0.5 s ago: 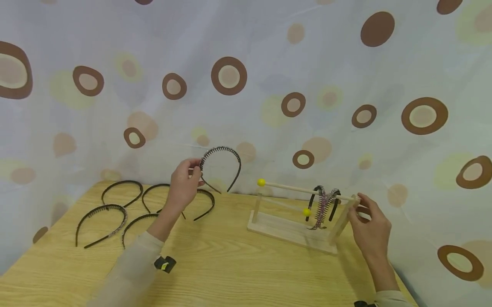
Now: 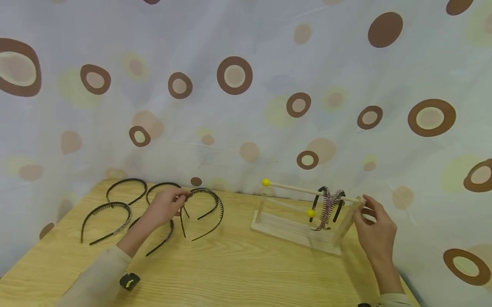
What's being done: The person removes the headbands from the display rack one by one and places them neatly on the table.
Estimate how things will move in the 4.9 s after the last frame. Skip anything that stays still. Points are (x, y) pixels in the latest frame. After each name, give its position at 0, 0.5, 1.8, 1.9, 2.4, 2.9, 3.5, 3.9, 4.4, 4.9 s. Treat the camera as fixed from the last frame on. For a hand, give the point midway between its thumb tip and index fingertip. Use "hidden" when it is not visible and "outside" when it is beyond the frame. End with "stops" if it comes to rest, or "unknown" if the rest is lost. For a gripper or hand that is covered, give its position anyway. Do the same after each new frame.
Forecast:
black toothed headband with silver trim: (203, 212) (195, 228) (194, 235) stops
black toothed headband with pink trim: (324, 208) (324, 208) (324, 208) (324, 208) (326, 206) (326, 206) (322, 206) (313, 191) (311, 179) (283, 166)
left hand: (197, 192) (191, 208) (247, 215) (269, 215) (330, 211) (332, 211) (330, 212) (325, 203) (309, 184) (276, 164)
right hand: (361, 199) (362, 199) (363, 200) (364, 200) (364, 200) (364, 200) (364, 201) (364, 200) (368, 200) (379, 202)

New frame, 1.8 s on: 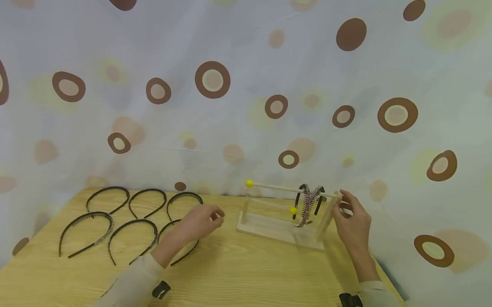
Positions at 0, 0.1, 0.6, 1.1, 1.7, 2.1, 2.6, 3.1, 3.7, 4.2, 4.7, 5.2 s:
black toothed headband with pink trim: (304, 205) (304, 205) (306, 203) (306, 202) (302, 203) (293, 189) (290, 178) (263, 166) (230, 178) (225, 198) (219, 203) (224, 204)
left hand: (231, 216) (252, 215) (309, 207) (311, 207) (310, 208) (304, 199) (288, 182) (256, 165) (224, 169) (223, 186) (213, 193) (226, 195)
right hand: (340, 195) (340, 195) (341, 195) (340, 195) (341, 195) (341, 195) (345, 195) (355, 196) stops

